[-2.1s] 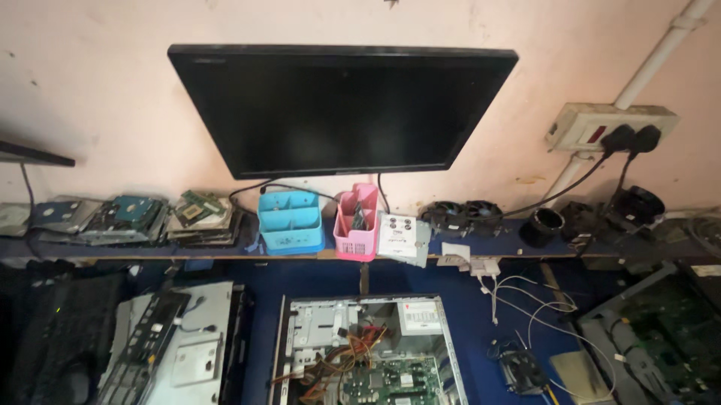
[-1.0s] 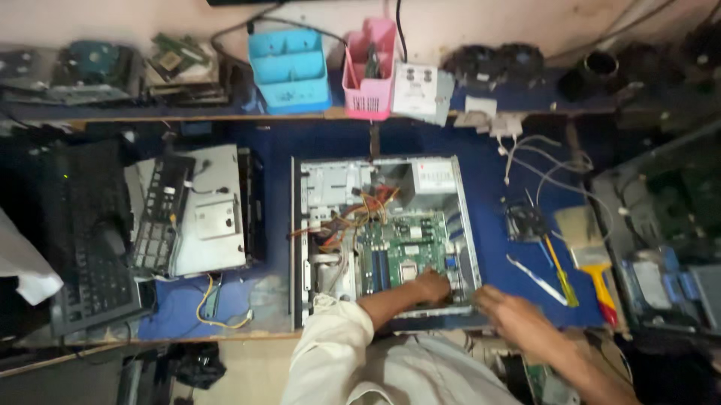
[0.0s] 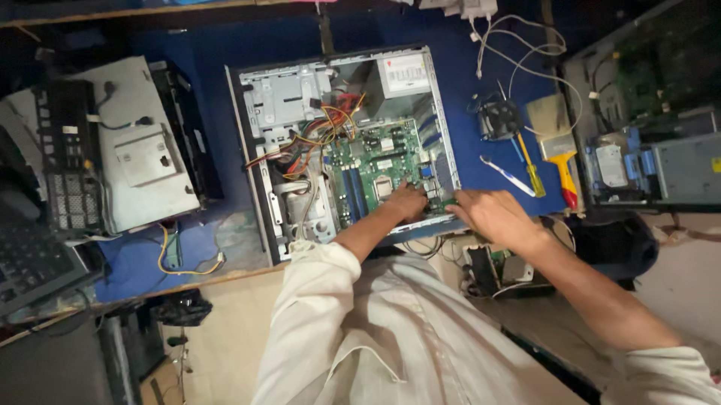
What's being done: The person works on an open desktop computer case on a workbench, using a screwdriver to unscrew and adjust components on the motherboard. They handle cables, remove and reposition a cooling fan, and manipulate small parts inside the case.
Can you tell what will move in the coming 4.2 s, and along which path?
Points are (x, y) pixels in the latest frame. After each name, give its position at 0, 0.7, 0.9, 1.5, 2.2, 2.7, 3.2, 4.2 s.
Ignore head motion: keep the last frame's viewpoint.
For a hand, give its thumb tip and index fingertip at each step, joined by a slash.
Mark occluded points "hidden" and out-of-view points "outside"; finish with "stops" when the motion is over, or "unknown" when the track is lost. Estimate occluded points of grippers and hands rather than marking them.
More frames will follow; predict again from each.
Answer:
left hand: (423, 216)/(422, 207) (443, 223)/(445, 206) (445, 226)/(446, 211) (453, 220)/(453, 209) (452, 218)/(451, 206) (450, 220)/(448, 204) (452, 215)/(442, 202) (444, 217)/(442, 205)
right hand: (455, 212)/(462, 201) (448, 221)/(461, 208) (456, 227)/(449, 206) (468, 228)/(456, 210) (458, 221)/(465, 205) (482, 222)/(459, 200) (460, 216)/(457, 200) (460, 222)/(455, 209)

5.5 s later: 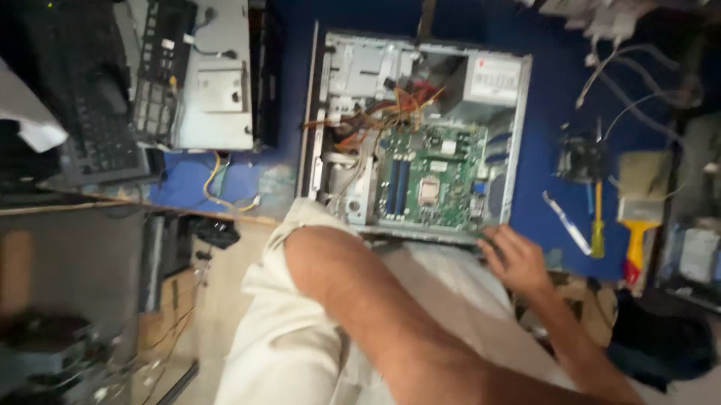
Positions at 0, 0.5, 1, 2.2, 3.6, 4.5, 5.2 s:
open desktop computer case: (413, 137) (413, 137) (413, 137) (418, 138) (413, 129) (412, 129) (411, 103)
green-handled screwdriver: (482, 236) (481, 230) (480, 230) (521, 156) (521, 156) (521, 156) hidden
grey cable bundle: (353, 174) (353, 174) (353, 174) (399, 187) (411, 146) stops
right hand: (482, 243)/(485, 233) (479, 238)/(482, 224) (485, 238)/(481, 222) (520, 93)/(528, 85) (351, 165)/(350, 158) (373, 191)/(377, 174) (343, 195)/(347, 170)

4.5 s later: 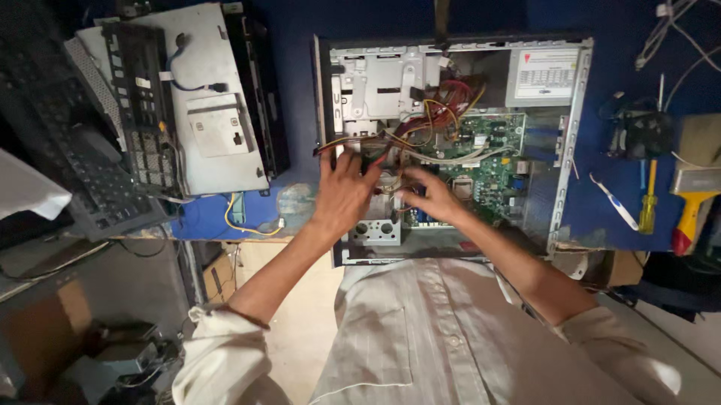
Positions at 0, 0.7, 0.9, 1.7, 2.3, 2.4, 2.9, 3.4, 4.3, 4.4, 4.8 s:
open desktop computer case: (451, 152) (452, 135) (453, 136) (454, 157) (462, 149) (464, 144) (462, 148) (455, 144) (459, 156) stops
left hand: (364, 185)/(374, 168) (353, 153)/(360, 137) (354, 152)/(362, 137) (344, 214)/(318, 184) (359, 216)/(323, 184) (359, 216)/(323, 184) (333, 208)/(322, 179) (352, 174)/(324, 138) (359, 166)/(327, 128) stops
right hand: (402, 196)/(404, 173) (372, 206)/(370, 174) (373, 203)/(368, 178) (401, 228)/(401, 218) (394, 207)/(399, 209) (399, 208)/(407, 215) (399, 211)/(408, 210) (396, 199)/(404, 209) (387, 212)/(386, 207) (390, 217)/(388, 213) (367, 196)/(368, 187)

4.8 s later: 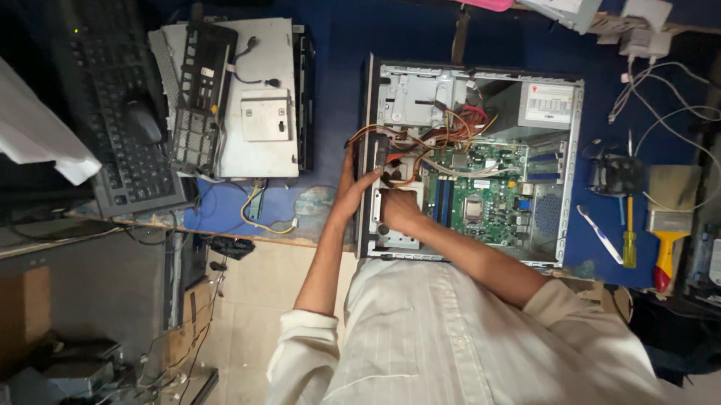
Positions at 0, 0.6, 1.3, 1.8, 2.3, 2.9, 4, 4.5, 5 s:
black CPU cooling fan with heatsink: (615, 175) (615, 175) (615, 175) (615, 175) (615, 175) (617, 177) (695, 159) (510, 171) (510, 206)
grey cable bundle: (462, 174) (462, 174) (455, 175) (452, 205) (436, 216) (434, 214) (492, 263) stops
left hand: (379, 170)/(353, 138) (380, 168)/(354, 136) (369, 174)/(352, 163) (462, 212)/(464, 184) (467, 261)/(459, 248) (470, 255)/(471, 241) (549, 231)/(558, 190) (507, 190)/(485, 147) (512, 199)/(516, 172)
right hand: (377, 208)/(378, 202) (376, 204)/(375, 191) (469, 201)/(481, 183) (438, 243)/(433, 233) (519, 283)/(508, 266) (593, 170)/(642, 153) outside/(718, 147) (569, 210)/(570, 183) (521, 241)/(542, 166)

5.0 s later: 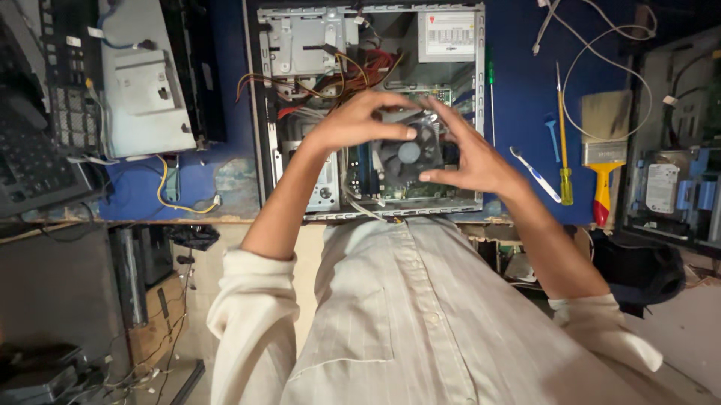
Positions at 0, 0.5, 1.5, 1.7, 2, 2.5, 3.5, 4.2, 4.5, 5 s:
black CPU cooling fan with heatsink: (408, 146) (429, 146) (433, 122) (415, 149) (403, 165) (402, 170) (409, 175) (408, 164) stops
grey cable bundle: (349, 197) (349, 197) (350, 194) (349, 182) (344, 188) stops
left hand: (407, 138)/(415, 110) (426, 118)/(425, 97) (388, 225)/(392, 220) (376, 181)/(368, 196) (379, 162)/(379, 154) (397, 182)/(379, 171) (396, 188)/(382, 177) (394, 179)/(381, 170) (393, 180)/(380, 170) (394, 184)/(379, 176)
right hand: (422, 182)/(431, 96) (438, 179)/(438, 108) (434, 160)/(446, 99) (421, 179)/(423, 125) (423, 195)/(419, 147) (423, 199)/(414, 154) (426, 186)/(433, 167) (421, 179)/(429, 163) (420, 181)/(428, 166) (421, 183)/(429, 172)

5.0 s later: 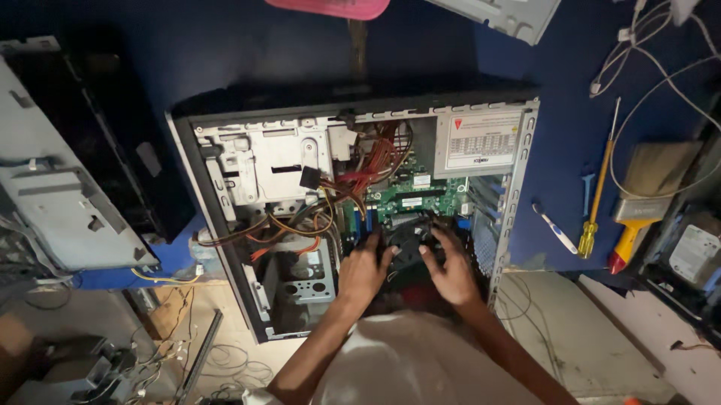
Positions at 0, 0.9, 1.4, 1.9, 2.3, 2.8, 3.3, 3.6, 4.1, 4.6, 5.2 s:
green-handled screwdriver: hidden hidden hidden (661, 209) (493, 268) (477, 248) (469, 247) (466, 245) (467, 248) (460, 203) (458, 197)
black CPU cooling fan with heatsink: (410, 241) (408, 241) (407, 243) (415, 268) (420, 253) (416, 253) (415, 250) (416, 249) (416, 255) (426, 302) (426, 302)
left hand: (393, 248)/(377, 229) (394, 251)/(378, 230) (392, 249)/(376, 230) (412, 252)/(397, 212) (409, 249)/(410, 198) (408, 247)/(408, 195) (408, 243)/(409, 192) (409, 239)/(411, 188) (412, 240)/(413, 186) (449, 229)/(444, 209) (445, 219)/(448, 202)
right hand: (424, 247)/(433, 228) (421, 253)/(433, 227) (564, 157)/(563, 157) (690, 204)/outside (502, 291)/(523, 287) (484, 273)/(502, 272) (471, 273)/(486, 275) (468, 272)/(481, 273) (461, 275)/(478, 271) (457, 259)/(469, 241) (451, 242)/(464, 218)

